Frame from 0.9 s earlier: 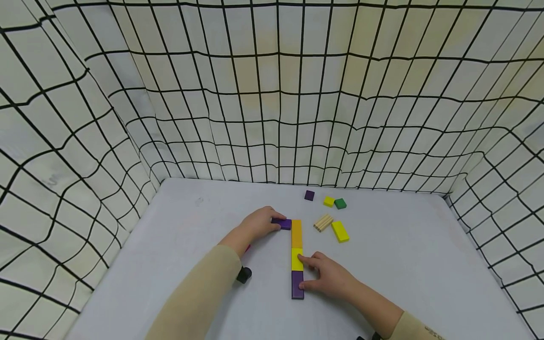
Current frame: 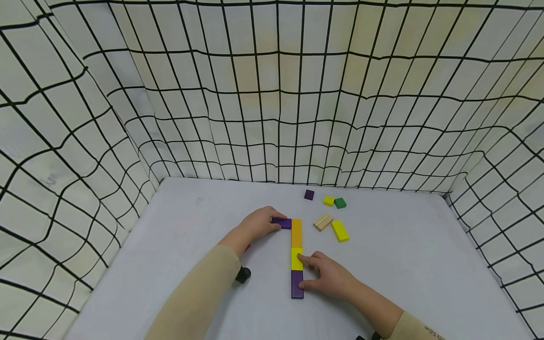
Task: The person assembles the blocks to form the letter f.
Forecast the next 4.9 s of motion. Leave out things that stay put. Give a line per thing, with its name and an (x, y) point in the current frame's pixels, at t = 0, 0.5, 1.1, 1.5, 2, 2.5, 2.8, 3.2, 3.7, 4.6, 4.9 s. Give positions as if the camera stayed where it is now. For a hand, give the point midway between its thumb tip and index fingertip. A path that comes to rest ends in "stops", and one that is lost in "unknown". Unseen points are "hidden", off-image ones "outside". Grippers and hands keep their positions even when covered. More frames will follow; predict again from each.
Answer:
natural wood block: (323, 222) (323, 222) (323, 222) (323, 222) (323, 222) (323, 222) (322, 222) (321, 221) (318, 221) (311, 225) (310, 225)
right hand: (287, 271) (286, 270) (290, 265) (299, 255) (313, 229) (314, 221) (312, 220) (311, 218) (308, 219) (301, 224) (299, 225)

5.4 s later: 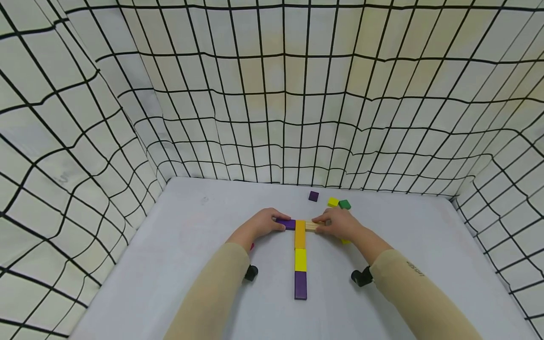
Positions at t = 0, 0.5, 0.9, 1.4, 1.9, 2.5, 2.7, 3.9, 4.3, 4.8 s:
long yellow block: (345, 242) (345, 242) (345, 242) (345, 242) (345, 242) (345, 242) (345, 242) (351, 229) (348, 223) (334, 213)
right hand: (303, 226) (302, 225) (302, 225) (303, 225) (309, 221) (330, 221) (331, 224) (338, 222) (337, 215) (322, 206)

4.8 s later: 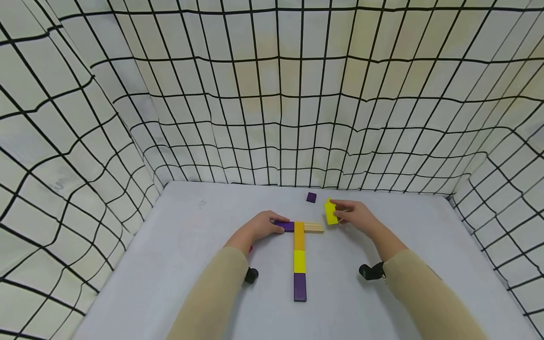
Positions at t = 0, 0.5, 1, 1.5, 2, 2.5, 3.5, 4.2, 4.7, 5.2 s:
long yellow block: (332, 213) (309, 207) (302, 210) (299, 212) stops
right hand: (320, 207) (298, 200) (292, 203) (290, 207) (291, 209) (289, 210) (304, 217) (303, 226) stops

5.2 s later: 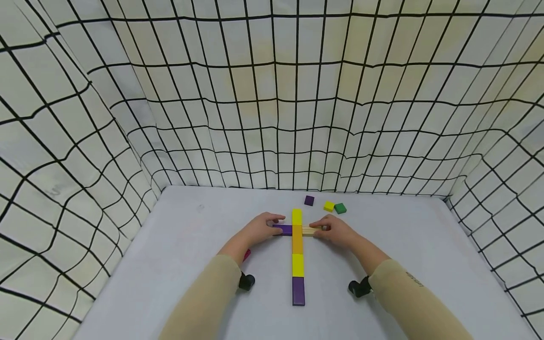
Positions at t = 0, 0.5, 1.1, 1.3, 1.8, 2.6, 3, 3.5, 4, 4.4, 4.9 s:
magenta block: (246, 255) (246, 255) (246, 255) (246, 255) (244, 254) (246, 254) (245, 253) (243, 242) (257, 220) (274, 203) (284, 197)
left hand: (274, 224) (255, 223) (228, 234) (228, 242) (231, 255) (232, 254) (233, 252) (231, 237) (244, 216) (260, 199) (270, 195)

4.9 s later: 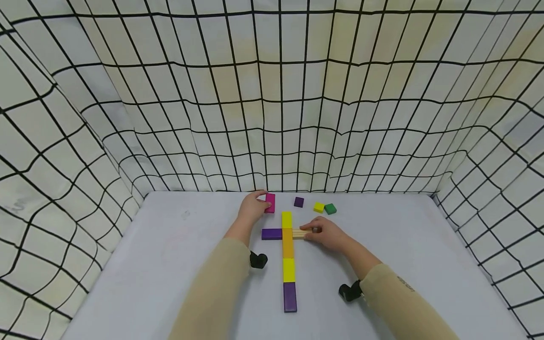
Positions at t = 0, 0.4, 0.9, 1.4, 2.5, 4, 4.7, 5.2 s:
magenta block: (270, 203) (271, 206) (271, 206) (275, 205) (289, 203) stops
left hand: (258, 198) (260, 200) (259, 204) (263, 203) (277, 202) (279, 202) (273, 199) (260, 210)

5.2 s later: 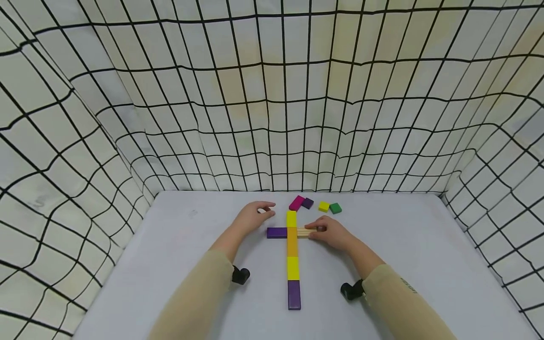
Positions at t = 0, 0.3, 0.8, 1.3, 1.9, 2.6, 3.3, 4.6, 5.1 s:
left hand: (265, 208) (259, 214) (265, 227) (268, 230) stops

